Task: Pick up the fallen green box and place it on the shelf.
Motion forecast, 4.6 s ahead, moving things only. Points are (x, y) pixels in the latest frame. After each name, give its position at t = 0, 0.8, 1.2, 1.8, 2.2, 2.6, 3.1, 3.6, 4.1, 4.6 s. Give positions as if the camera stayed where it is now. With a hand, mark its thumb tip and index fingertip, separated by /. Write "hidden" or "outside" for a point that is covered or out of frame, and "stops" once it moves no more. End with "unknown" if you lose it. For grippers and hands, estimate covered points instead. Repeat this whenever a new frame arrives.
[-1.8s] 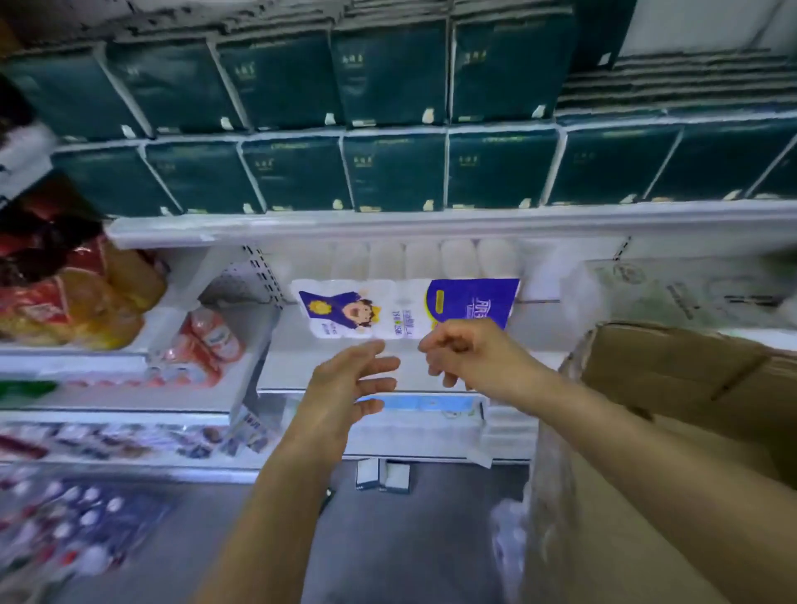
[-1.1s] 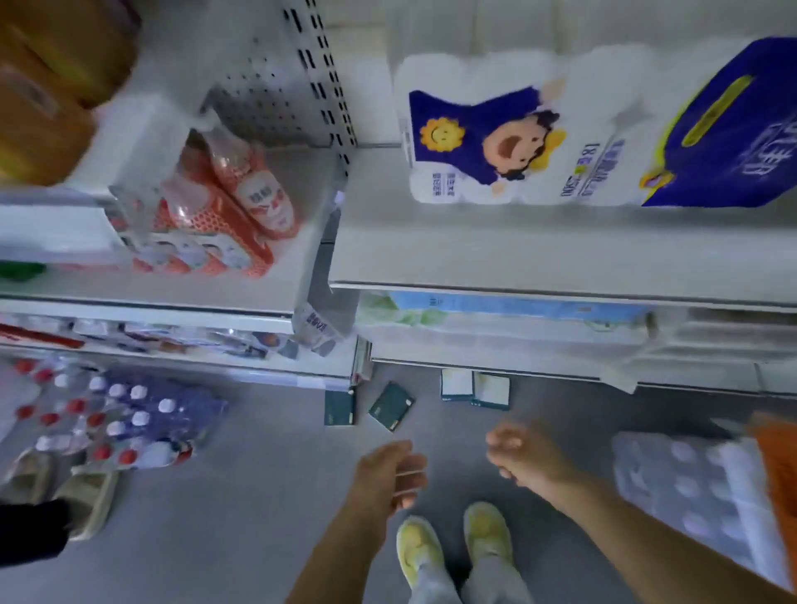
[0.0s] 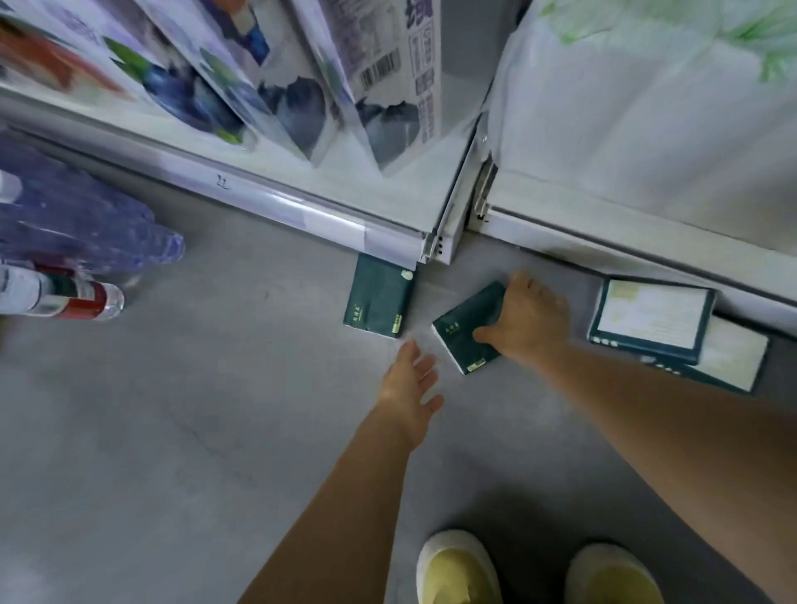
dark green tissue box: (474, 329) (583, 412) hidden hidden hidden hidden hidden hidden hidden hidden
left hand: (414, 342)/(429, 350) (427, 457)/(449, 447) unknown
right hand: (477, 331)/(516, 291) (606, 394)/(596, 377) unknown

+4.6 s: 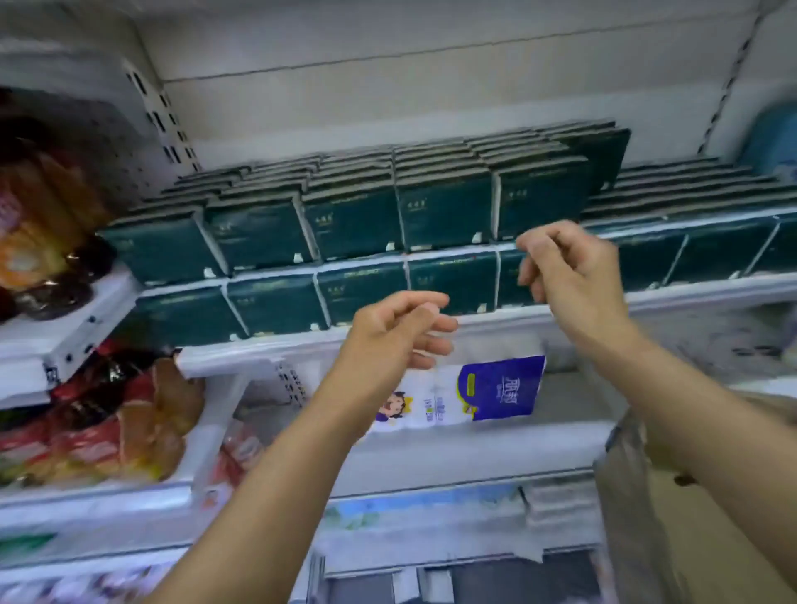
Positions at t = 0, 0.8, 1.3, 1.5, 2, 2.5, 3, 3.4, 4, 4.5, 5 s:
dark green tissue box: (406, 585) (406, 585) (406, 585) (406, 585) outside outside (323, 601) (301, 587) (343, 492) (560, 314) (679, 161)
left hand: (427, 309)/(449, 304) outside outside outside outside outside outside/(310, 600) (260, 570)/(272, 566) (236, 504)/(255, 502) (423, 331)/(435, 316) (597, 144)/(595, 115)
right hand: (532, 239)/(520, 251) outside outside outside/(411, 603) outside/(396, 597) (376, 602)/outside outside (315, 574)/(314, 579) (366, 503)/(368, 484) (604, 325)/(600, 312) (719, 155)/(730, 143)

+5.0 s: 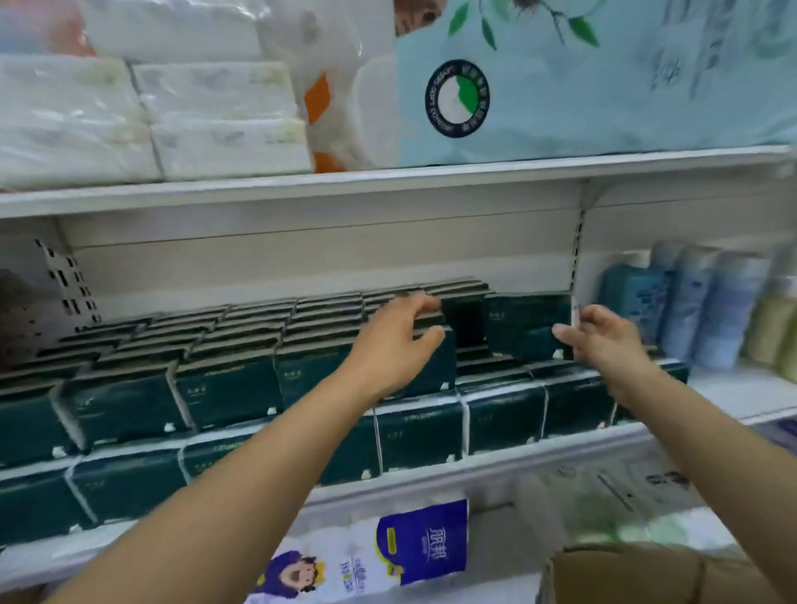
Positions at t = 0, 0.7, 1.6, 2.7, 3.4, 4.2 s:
dark green tissue box: (528, 326) (479, 324) stops
left hand: (442, 325)/(443, 298) (470, 299)/(460, 325) (410, 395)/(427, 388) outside outside outside
right hand: (553, 325)/(560, 315) (493, 325)/(499, 317) (488, 353)/(477, 360) outside outside outside

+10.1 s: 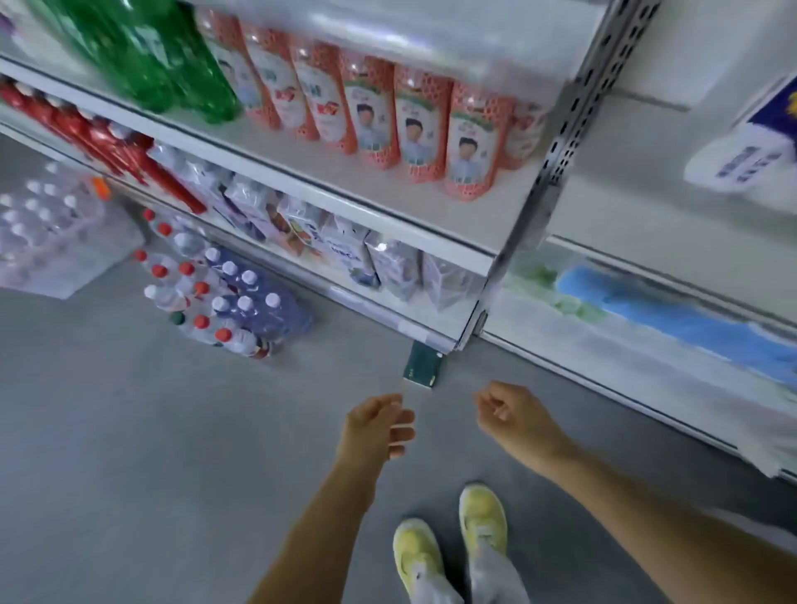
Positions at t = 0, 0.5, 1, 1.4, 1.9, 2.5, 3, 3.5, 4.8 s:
dark green tissue box: (423, 364) (423, 364) (421, 366) (404, 401) (390, 428) (407, 396) (582, 373) hidden hidden
left hand: (395, 406)/(406, 401) (391, 407)/(396, 403) (384, 401)/(388, 400) (370, 410)/(375, 407) (371, 405)/(373, 416) (370, 404)/(369, 391) (474, 385)/(464, 330) unknown
right hand: (485, 416)/(479, 419) (444, 400)/(434, 386) (424, 373)/(404, 358) (399, 392)/(394, 398) (375, 446)/(375, 409) (431, 380)/(431, 383) (693, 360)/(670, 302) unknown

